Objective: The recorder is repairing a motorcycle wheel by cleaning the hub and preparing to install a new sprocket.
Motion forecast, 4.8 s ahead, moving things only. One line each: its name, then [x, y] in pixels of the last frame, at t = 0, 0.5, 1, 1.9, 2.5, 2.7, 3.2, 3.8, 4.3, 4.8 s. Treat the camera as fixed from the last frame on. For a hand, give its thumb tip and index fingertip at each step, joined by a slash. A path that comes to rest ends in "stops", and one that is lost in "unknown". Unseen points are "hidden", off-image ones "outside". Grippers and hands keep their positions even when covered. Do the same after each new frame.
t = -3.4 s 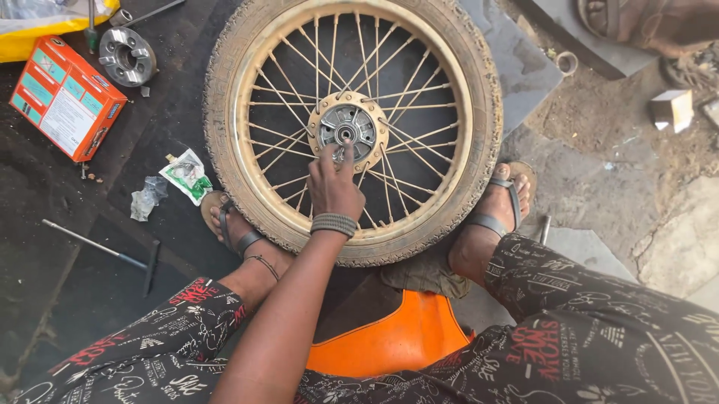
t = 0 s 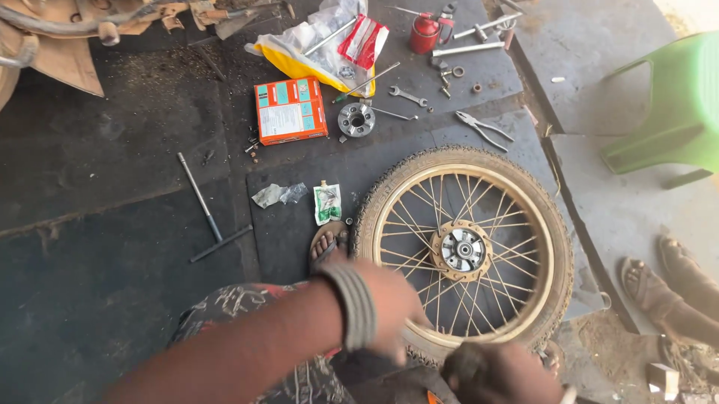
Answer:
round metal sprocket carrier: [356, 119] [356, 119] [400, 155] [488, 258] [484, 248] [481, 244] [483, 244] stops
orange cardboard parts box: [291, 110] [291, 110] [291, 110] [291, 110] [291, 110] [291, 110] [291, 110] [291, 110] [300, 145] [292, 139]
dirty olive cloth rag: [469, 368] [454, 351] [441, 336] stops
left hand: [394, 363]/[425, 325] [356, 144]/[353, 130] [400, 136]/[401, 144] [483, 244]/[478, 257] [392, 192]/[384, 190] [382, 207]/[377, 203] [376, 204]/[369, 198] [300, 150]/[276, 142] [303, 164]/[275, 170] [287, 149]/[266, 145]

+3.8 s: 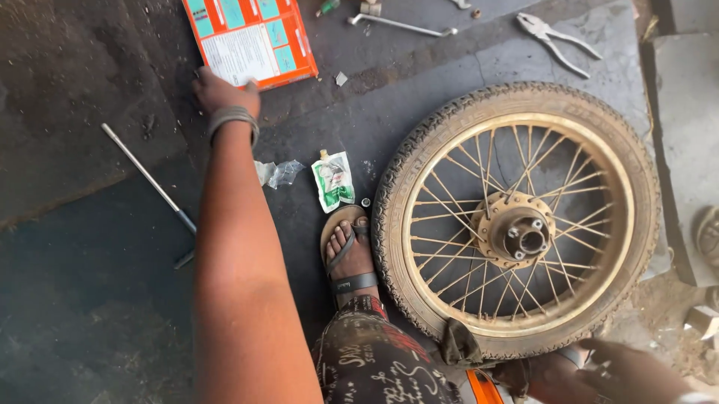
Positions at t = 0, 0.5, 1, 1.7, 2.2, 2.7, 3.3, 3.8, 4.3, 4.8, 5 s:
orange cardboard parts box: [249, 36] [252, 68] [231, 73] [217, 77] [160, 53] outside outside outside outside outside outside
small grey blade shard: [340, 79] [340, 79] [340, 79] [309, 55] [393, 127] hidden hidden hidden hidden hidden hidden
left hand: [251, 83]/[213, 71] [261, 100]/[223, 108] [226, 94]/[191, 89] [234, 131]/[205, 121] [197, 103]/[158, 100] outside outside outside outside outside outside
right hand: [581, 375]/[580, 346] [560, 350]/[562, 330] [502, 303]/[505, 297] [319, 65]/[334, 53] [421, 123]/[431, 128] unknown

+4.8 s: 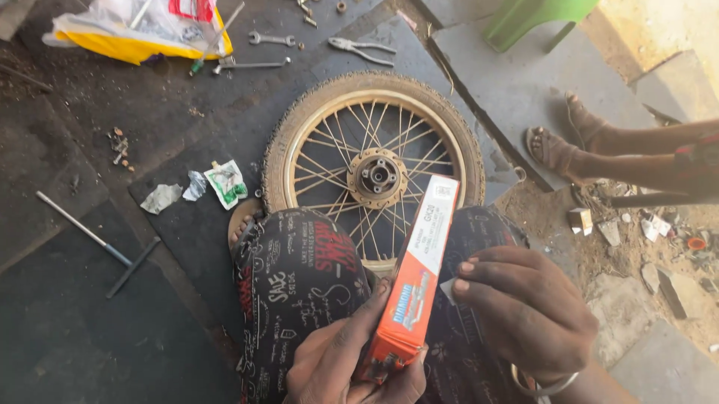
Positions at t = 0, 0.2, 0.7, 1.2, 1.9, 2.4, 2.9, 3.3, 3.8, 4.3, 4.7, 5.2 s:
orange cardboard parts box: [413, 275] [407, 275] [409, 271] [412, 273] [411, 280] [334, 188] [293, 191] [293, 185] [294, 185] [292, 188] [280, 193] [289, 194]
small grey blade shard: [448, 288] [430, 291] hidden hidden hidden hidden hidden hidden hidden hidden hidden hidden
white sprocket packet with red print: hidden hidden hidden hidden hidden hidden hidden hidden hidden [291, 176] [282, 191] [289, 194]
left hand: [413, 346]/[376, 284] [411, 345]/[375, 279] [408, 352]/[373, 286] [390, 351]/[359, 291] [393, 298]/[362, 285] [326, 193]/[324, 199] [287, 191]/[289, 195] [290, 185]/[293, 188] [290, 184]/[293, 188] [290, 191]/[289, 197] [274, 196]/[276, 203] [276, 202]/[278, 206]
right hand: [460, 284]/[464, 280] [446, 287]/[446, 278] [498, 200]/[502, 199] [510, 192]/[507, 185] [460, 169]/[460, 165] [385, 166]/[390, 162] [338, 208]/[338, 201] [312, 212]/[320, 180] [306, 208]/[314, 176] [305, 192]/[310, 167] [323, 192]/[329, 190] [301, 189]/[307, 181]

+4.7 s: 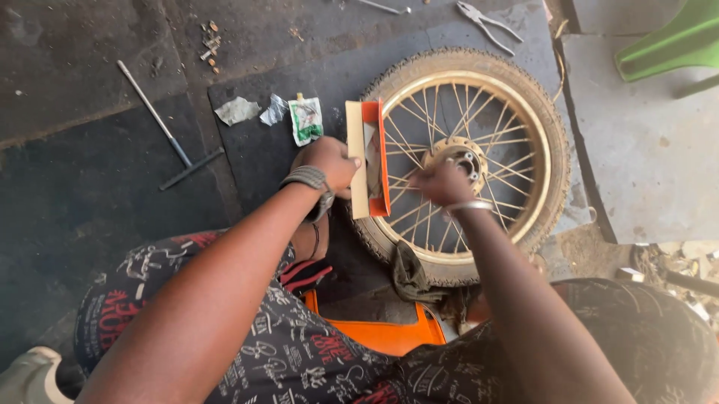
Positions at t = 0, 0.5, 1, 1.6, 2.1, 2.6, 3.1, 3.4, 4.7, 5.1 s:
orange cardboard parts box: [368, 158] [374, 162] [361, 176] [361, 179] [394, 179] [389, 162] [399, 167] [419, 161] [274, 30] [282, 18]
white sprocket packet with red print: [372, 157] [377, 164] [372, 175] [367, 176] [410, 151] [402, 169] [620, 115] [621, 163] hidden hidden
left hand: [362, 159]/[357, 166] [363, 168]/[359, 170] [352, 178]/[353, 186] [356, 173]/[346, 181] [377, 172]/[367, 178] [384, 166]/[376, 167] [392, 175]/[383, 172] [403, 178]/[390, 168] [281, 83]/[281, 83] [260, 109]/[257, 106]
right hand: [408, 176]/[412, 174] [395, 167]/[401, 158] [385, 177]/[392, 190] [386, 143]/[386, 133] [406, 180]/[415, 177] [418, 146]/[415, 157] [640, 172]/[644, 161] [637, 223]/[630, 217] unknown

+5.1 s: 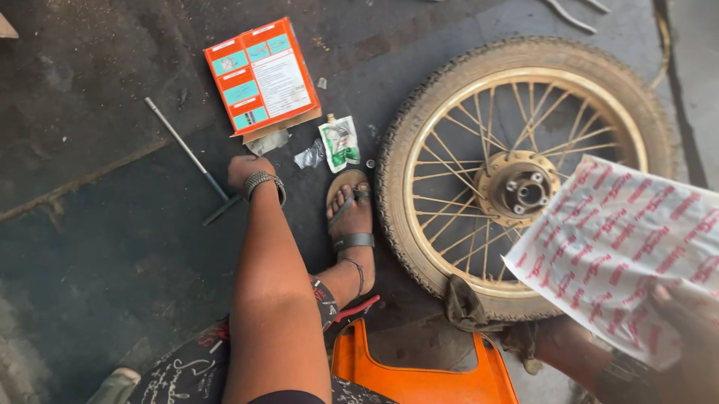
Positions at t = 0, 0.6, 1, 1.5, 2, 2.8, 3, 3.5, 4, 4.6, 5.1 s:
white sprocket packet with red print: hidden [592, 257] [587, 284] [550, 288] [469, 313] [503, 296] [504, 296] [513, 298] [572, 378] outside [557, 334]
grey-green sandpaper scrap: [267, 141] [267, 141] [317, 189] [456, 322] [434, 265] [554, 228] [551, 243] [570, 251] [621, 237] outside [705, 249]
left hand: [259, 158]/[256, 154] [244, 162]/[248, 166] [291, 158]/[272, 142] [507, 371]/[498, 358] [464, 303]/[453, 291] [521, 234]/[501, 227] [441, 245]/[431, 232] [485, 235]/[470, 214] [530, 326]/[538, 294] [536, 374]/[547, 375] [463, 256]/[453, 241]

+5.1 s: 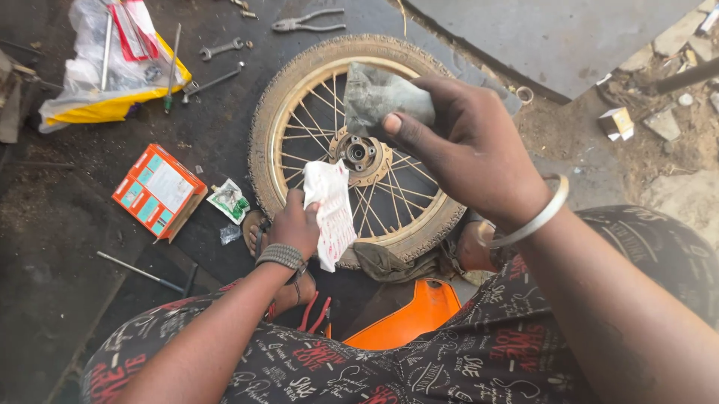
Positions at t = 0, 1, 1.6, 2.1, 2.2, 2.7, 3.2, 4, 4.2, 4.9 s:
white sprocket packet with red print: [330, 211] [307, 215] [305, 227] [310, 238] [307, 235] [292, 232] [289, 228] [303, 214] [304, 213] [309, 213]
grey-green sandpaper scrap: [385, 101] [355, 152] [349, 181] [345, 183] [346, 178] [325, 190] [297, 197] [309, 205] [291, 203] [289, 208]
left hand: [316, 206]/[305, 201] [268, 208]/[234, 207] [273, 217]/[261, 223] [295, 226]/[286, 212] [295, 221]/[285, 209] [276, 209]/[269, 213] [272, 205]/[264, 201] [269, 206]/[262, 207] [270, 208]/[263, 206] [266, 215]/[260, 216]
right hand: [385, 124]/[386, 98] [357, 161]/[355, 154] [355, 202]/[353, 162] [361, 188]/[358, 165] [359, 177]/[360, 168] [322, 190]/[322, 175] [296, 201]/[301, 182] [304, 210]/[314, 188] [289, 208]/[300, 183] [288, 214]/[298, 193]

